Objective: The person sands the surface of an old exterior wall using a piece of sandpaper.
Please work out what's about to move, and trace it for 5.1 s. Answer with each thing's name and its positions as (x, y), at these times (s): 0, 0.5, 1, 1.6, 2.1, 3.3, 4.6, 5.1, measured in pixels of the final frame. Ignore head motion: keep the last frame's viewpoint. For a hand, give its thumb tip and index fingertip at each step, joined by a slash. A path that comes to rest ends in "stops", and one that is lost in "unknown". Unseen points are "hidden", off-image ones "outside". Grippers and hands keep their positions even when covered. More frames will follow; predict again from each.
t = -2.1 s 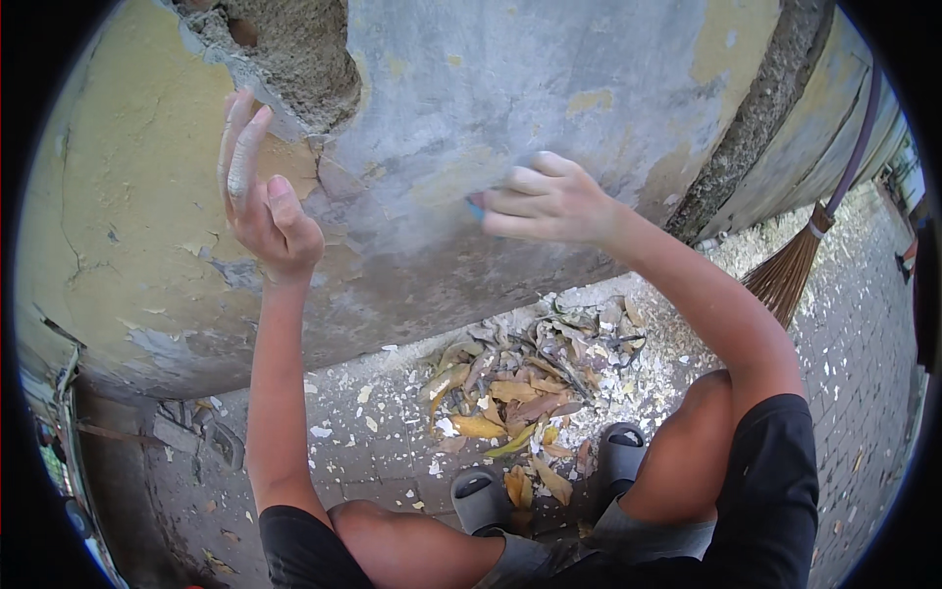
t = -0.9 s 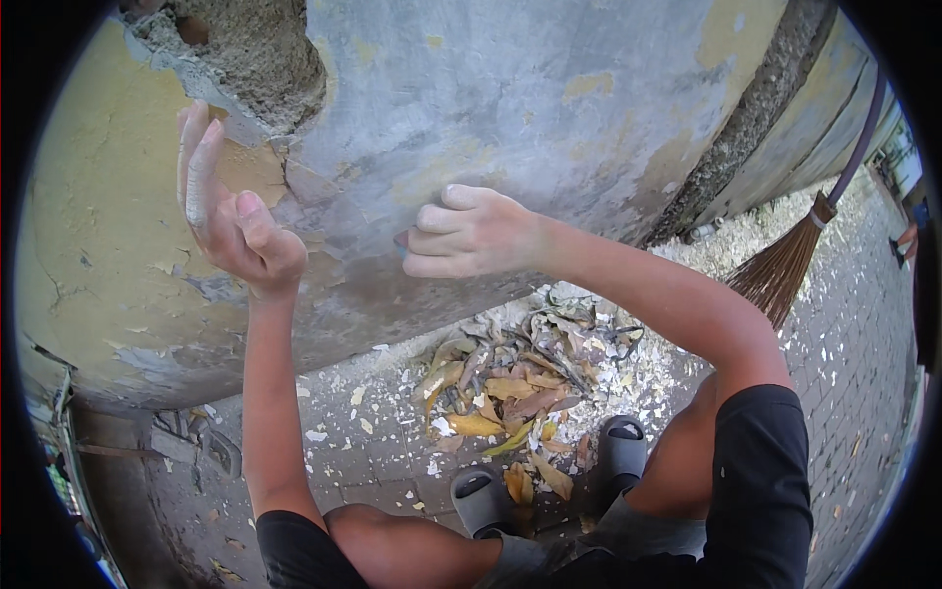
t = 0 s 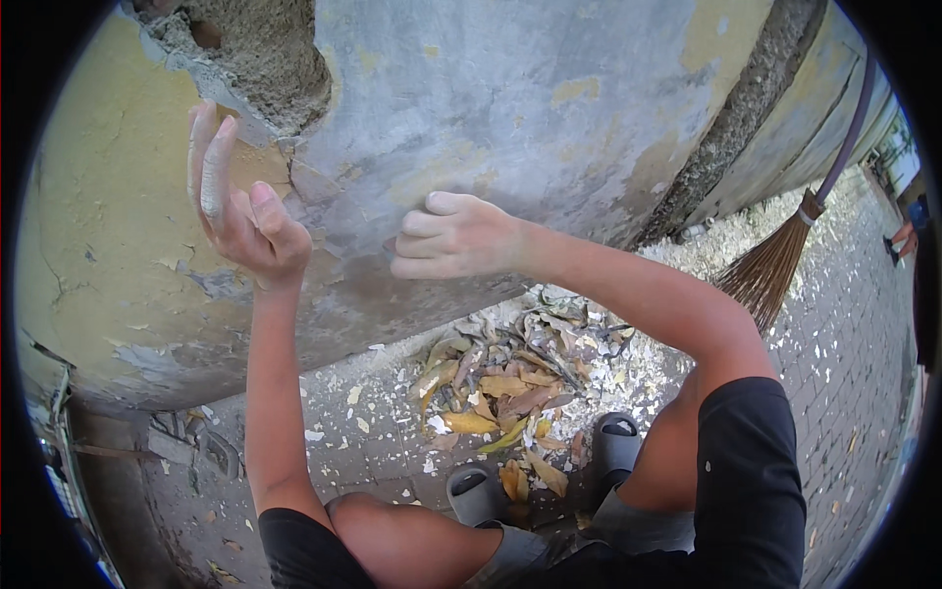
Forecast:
folded brown sandpaper with blue backing: (400, 247) (398, 247) (385, 230) (399, 218) (483, 128) (459, 357) (505, 217) (475, 163)
left hand: (250, 182)/(219, 119) (255, 172)/(211, 115) (245, 174)/(218, 112) (248, 177)/(217, 115) (252, 192)/(217, 135) (456, 212)/(489, 159) (352, 160)/(320, 88) (347, 165)/(308, 97)
right hand: (423, 249)/(417, 256) (427, 244)/(423, 250) (419, 230)/(411, 235) (420, 215)/(424, 223) (475, 124)/(503, 133) (479, 365)/(465, 356) (501, 201)/(506, 191) (464, 152)/(477, 137)

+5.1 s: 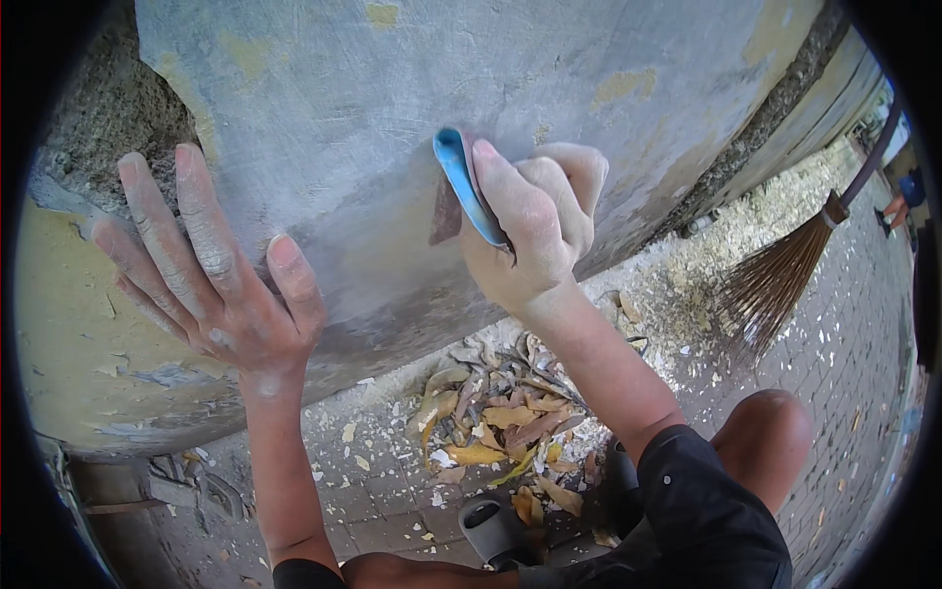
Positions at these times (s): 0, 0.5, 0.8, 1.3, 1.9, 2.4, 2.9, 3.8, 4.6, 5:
folded brown sandpaper with blue backing: (461, 191) (425, 287) (349, 282) (460, 269) (648, 29) (560, 178) (564, 67) (580, 140) (543, 163) (610, 110)
left hand: (272, 235)/(198, 142) (243, 264)/(188, 165) (224, 298)/(161, 215) (229, 307)/(175, 243) (271, 259)/(261, 189) (251, 271)/(238, 203) (245, 282)/(231, 220) (404, 390)/(404, 353) (445, 367)/(451, 345) (455, 372)/(458, 348)
right hand: (443, 174)/(461, 157) (423, 269)/(427, 272) (365, 264)/(367, 272) (458, 259)/(471, 261) outside/(657, 7) (557, 169)/(573, 155) (556, 49)/(583, 33) (581, 119)/(608, 115) (551, 141)/(569, 139) (591, 86)/(641, 78)

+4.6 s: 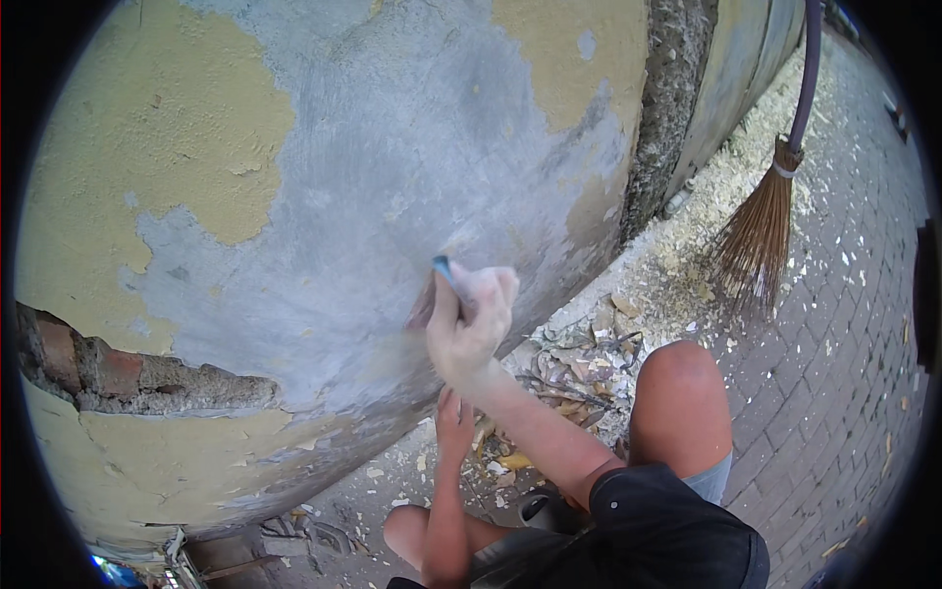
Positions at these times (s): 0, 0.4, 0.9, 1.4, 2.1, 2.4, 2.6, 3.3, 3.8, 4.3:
folded brown sandpaper with blue backing: (439, 293) (472, 231) (444, 283) (418, 318) (432, 259) (439, 267) (439, 306) (420, 310) (461, 251) (424, 282)
left hand: (471, 401)/(473, 383) (479, 403)/(479, 384) (500, 410)/(502, 400) (491, 418)/(491, 410) (507, 421)/(501, 402) (506, 428)/(502, 405) (500, 437)/(496, 414) (512, 443)/(511, 422) (498, 460)/(499, 434) (482, 467)/(478, 441)
right hand: (443, 269)/(449, 270) (458, 210)/(483, 195) (441, 260)/(452, 251) (424, 281)/(433, 279) (428, 236)/(437, 236) (430, 261)/(441, 251) (431, 298)/(440, 286) (415, 292)/(425, 292) (458, 233)/(472, 237) (423, 263)/(434, 269)

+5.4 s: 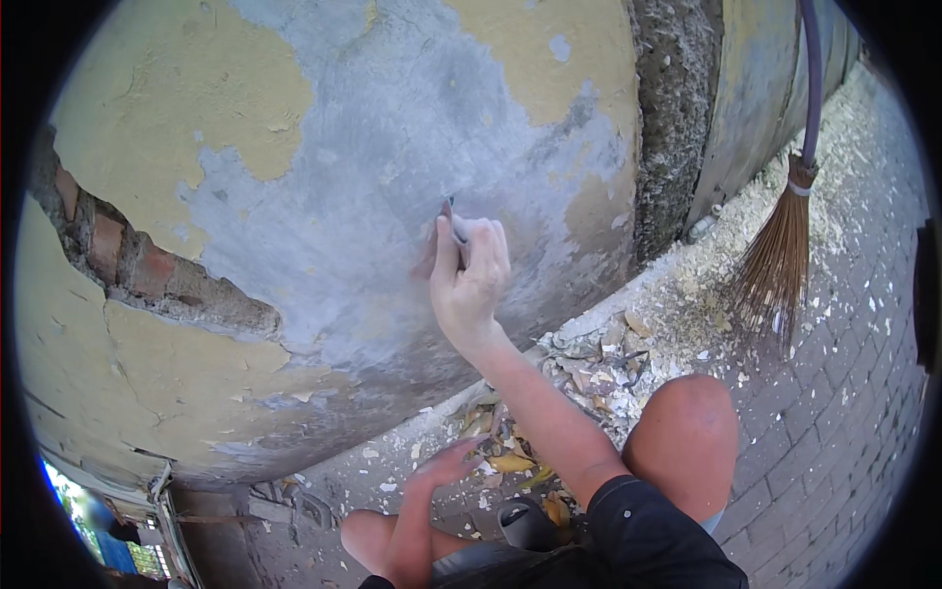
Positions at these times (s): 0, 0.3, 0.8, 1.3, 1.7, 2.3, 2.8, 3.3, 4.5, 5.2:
folded brown sandpaper with blue backing: (442, 240) (434, 249) (452, 228) (433, 283) (432, 273) (444, 258) (459, 236) (507, 231) (511, 270) (520, 266)
left hand: (481, 461)/(486, 435) (485, 459)/(489, 433) (489, 458)/(491, 434) (501, 449)/(507, 421) (498, 460)/(502, 433) (508, 448)/(519, 427) (513, 437)/(523, 414) (516, 443)/(525, 416) (528, 434)/(537, 403) (518, 444)/(526, 415)
right hand: (429, 237)/(441, 235) (430, 235)/(441, 236) (451, 215)/(461, 208) (433, 268)/(438, 269) (433, 270)/(437, 256) (448, 246)/(447, 235) (460, 224)/(464, 212) (505, 212)/(517, 211) (525, 236)/(530, 246) (521, 244)/(525, 252)

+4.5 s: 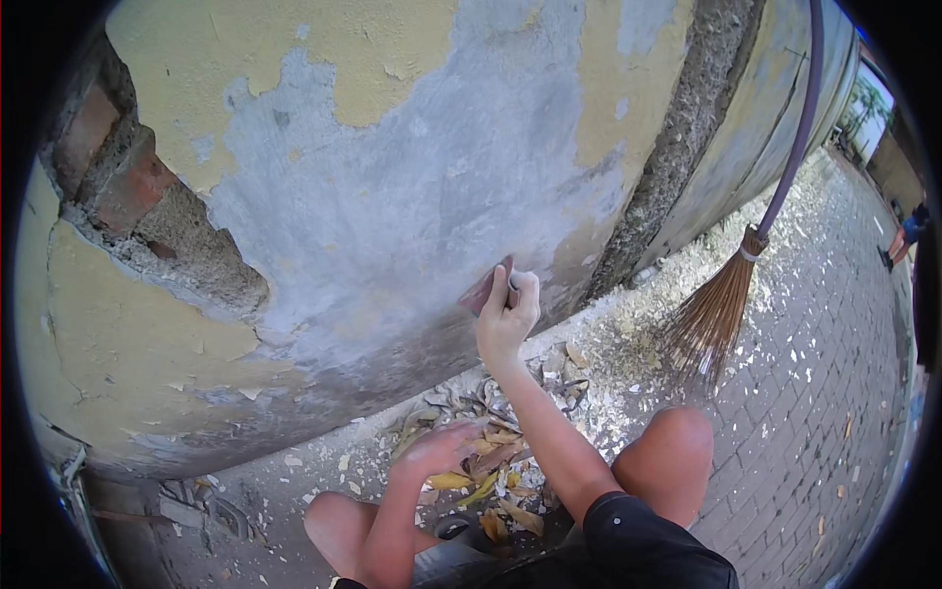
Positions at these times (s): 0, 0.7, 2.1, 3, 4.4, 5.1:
folded brown sandpaper with blue backing: (490, 287) (496, 285) (583, 210) (569, 206) (506, 320) (627, 232)
left hand: (472, 450)/(480, 421) (462, 460)/(468, 432) (445, 469)/(448, 443) (422, 491)/(426, 472) (472, 464)/(475, 444) (480, 446)/(488, 425)
right hand: (510, 257)/(512, 267) (501, 264)/(503, 272) (595, 201)/(588, 213) (518, 228)/(517, 239) (512, 300)/(510, 303) (629, 204)/(631, 208)

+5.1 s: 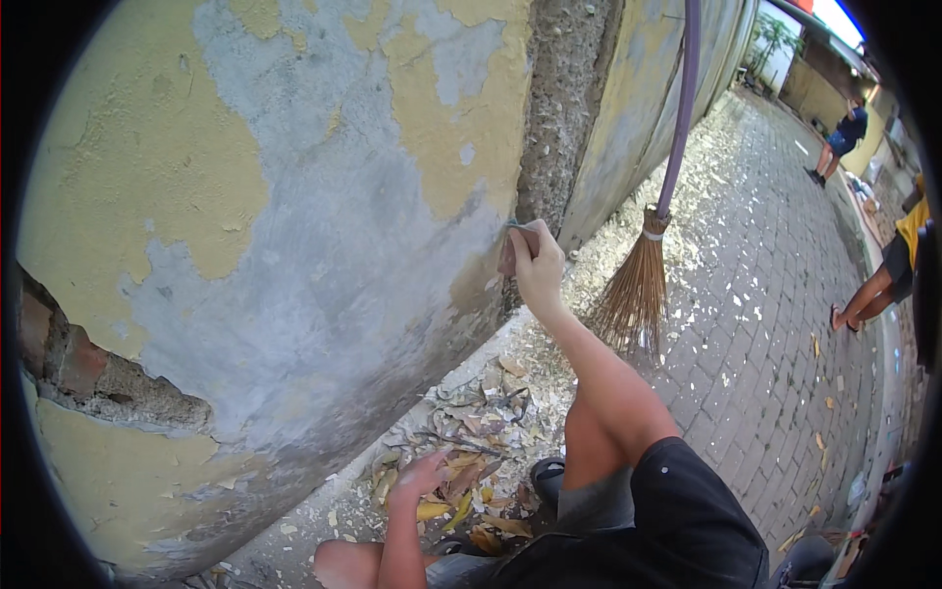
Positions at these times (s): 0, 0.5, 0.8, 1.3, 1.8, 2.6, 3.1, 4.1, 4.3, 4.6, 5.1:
folded brown sandpaper with blue backing: (517, 247) (513, 184) (512, 217) (508, 243) (507, 226) (507, 230) (506, 205) (500, 193) (503, 229) (504, 232) (498, 213)
left hand: (447, 470)/(448, 448) (440, 482)/(441, 459) (437, 484)/(438, 462) (442, 478)/(446, 454) (458, 485)/(459, 463) (475, 503)/(477, 482) (471, 501)/(474, 481) (468, 499)/(473, 479) (468, 493)/(474, 470) (478, 496)/(481, 474) (476, 494)/(479, 473)
right hand: (513, 220)/(516, 223) (514, 167)/(523, 165) (518, 203)/(519, 200) (510, 234)/(512, 229) (505, 214)/(510, 211) (501, 219)/(510, 215) (498, 191)/(505, 189) (492, 181)/(503, 171) (496, 216)/(501, 215) (502, 214)/(510, 209) (492, 202)/(497, 198)

